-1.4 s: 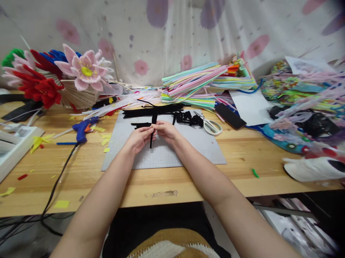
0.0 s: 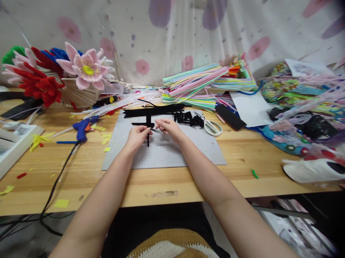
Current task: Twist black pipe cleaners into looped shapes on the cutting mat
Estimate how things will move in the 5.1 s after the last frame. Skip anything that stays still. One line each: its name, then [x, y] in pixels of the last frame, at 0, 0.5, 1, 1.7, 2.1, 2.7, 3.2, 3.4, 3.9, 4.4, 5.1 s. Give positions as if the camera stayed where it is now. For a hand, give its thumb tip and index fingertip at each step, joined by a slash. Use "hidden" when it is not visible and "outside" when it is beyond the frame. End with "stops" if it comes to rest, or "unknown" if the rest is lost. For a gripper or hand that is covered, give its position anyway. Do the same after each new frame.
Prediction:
black twisted pipe cleaner piece: [149, 126] [156, 126] [155, 125] [155, 127] [156, 124] [156, 126] [149, 126] [149, 126] [155, 126] [154, 126] [157, 124]
left hand: [155, 128]/[152, 131] [159, 133]/[159, 129] [156, 128]/[155, 129] [153, 129]/[155, 129] [154, 126]/[150, 126] [158, 128]/[158, 129] [153, 124]/[151, 127] [153, 124]/[150, 127] [157, 132]/[152, 122] [153, 129]/[148, 123] [157, 128]/[156, 127]
right hand: [153, 123]/[155, 129] [153, 124]/[159, 127] [151, 124]/[160, 127] [152, 124]/[154, 126] [153, 121]/[162, 125] [153, 124]/[156, 126] [151, 125]/[154, 129] [150, 126]/[154, 131] [152, 123]/[161, 127] [152, 125]/[159, 128] [156, 120]/[164, 125]

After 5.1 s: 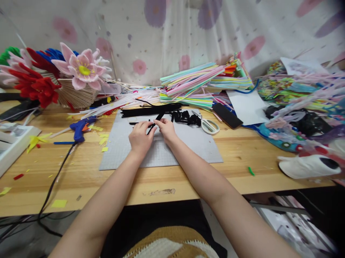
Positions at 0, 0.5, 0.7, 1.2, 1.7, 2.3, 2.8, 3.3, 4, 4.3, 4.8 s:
black twisted pipe cleaner piece: [155, 123] [153, 125] [153, 126] [144, 124] [147, 126] [153, 124] [153, 126] [153, 125] [155, 122] [154, 122] [153, 125]
left hand: [154, 127]/[153, 126] [154, 127]/[154, 127] [153, 128]/[155, 128] [148, 126]/[147, 126] [152, 127]/[150, 129] [155, 133]/[148, 121] [153, 130]/[147, 124] [152, 129]/[148, 124] [151, 125]/[148, 124] [153, 127]/[153, 127] [157, 133]/[156, 132]
right hand: [153, 119]/[161, 125] [150, 122]/[156, 125] [150, 123]/[156, 126] [147, 126]/[151, 130] [149, 123]/[152, 127] [150, 124]/[154, 124] [149, 126]/[154, 127] [150, 125]/[153, 128] [152, 121]/[159, 123] [150, 123]/[158, 125] [150, 125]/[156, 126]

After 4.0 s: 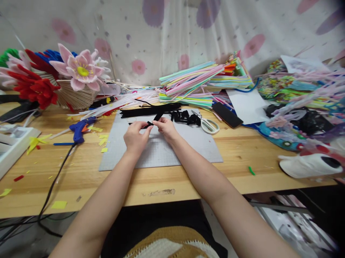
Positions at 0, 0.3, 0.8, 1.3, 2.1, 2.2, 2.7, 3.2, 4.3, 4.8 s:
left hand: [150, 125]/[147, 124] [153, 127]/[152, 127] [156, 133]/[155, 132] [153, 128]/[153, 128] [151, 124]/[148, 123] [152, 126]/[151, 124] [154, 130]/[154, 131] [155, 129]/[150, 128] [154, 129]/[155, 131] [156, 127]/[155, 128]

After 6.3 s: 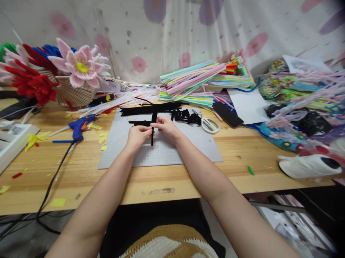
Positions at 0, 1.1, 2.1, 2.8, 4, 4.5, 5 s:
black twisted pipe cleaner piece: [153, 123] [153, 122] [141, 121] [141, 121] [145, 122] stops
left hand: [156, 129]/[153, 130] [157, 129]/[154, 130] [150, 127]/[149, 123] [144, 120]/[144, 118] [150, 125]/[147, 118] [149, 125]/[146, 119] [149, 125]/[147, 121]
right hand: [149, 124]/[157, 126] [149, 123]/[156, 125] [145, 123]/[145, 121] [148, 124]/[148, 124] [150, 124]/[152, 126] stops

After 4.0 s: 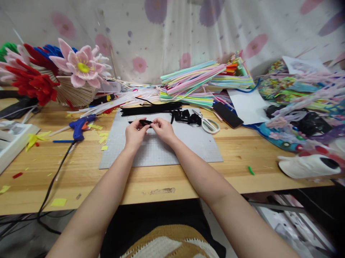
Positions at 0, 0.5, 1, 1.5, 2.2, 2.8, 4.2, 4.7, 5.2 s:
left hand: [151, 125]/[148, 118] [150, 125]/[147, 119] [149, 125]/[148, 121] [150, 125]/[148, 122] [149, 125]/[147, 122] [149, 125]/[146, 123] [146, 118]/[147, 124] [146, 118]/[144, 124] [142, 117]/[143, 122]
right hand: [151, 124]/[152, 126] [149, 125]/[151, 128] [149, 126]/[151, 128] [149, 126]/[152, 129] [150, 126]/[151, 128] [149, 126]/[150, 131] [144, 134]/[153, 135] [143, 132]/[149, 135] [146, 126]/[151, 130]

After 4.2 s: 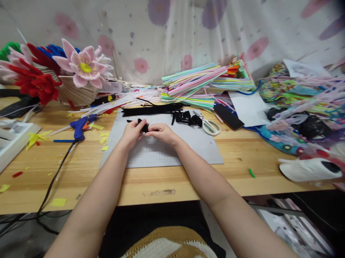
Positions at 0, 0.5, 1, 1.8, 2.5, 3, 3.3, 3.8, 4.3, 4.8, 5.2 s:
black twisted pipe cleaner piece: [144, 126] [144, 126] [146, 121] [144, 125] [144, 125] [144, 124] [145, 124] [142, 124] [149, 128] [153, 120] [152, 120]
left hand: [148, 118]/[148, 124] [147, 118]/[145, 125] [143, 118]/[145, 122] [148, 124]/[144, 123] [151, 125]/[144, 128] [150, 122]/[146, 124] [149, 120]/[147, 123] [146, 122]/[144, 122] [145, 124]/[143, 127] [149, 123]/[146, 128] [151, 125]/[150, 129]
right hand: [145, 135]/[154, 135] [144, 133]/[150, 135] [147, 127]/[152, 131] [145, 135]/[152, 137] [144, 135]/[152, 137] [145, 130]/[151, 135] [146, 128]/[151, 133] [147, 129]/[146, 132] [155, 132]/[158, 133] [152, 121]/[157, 117] [152, 118]/[156, 121]

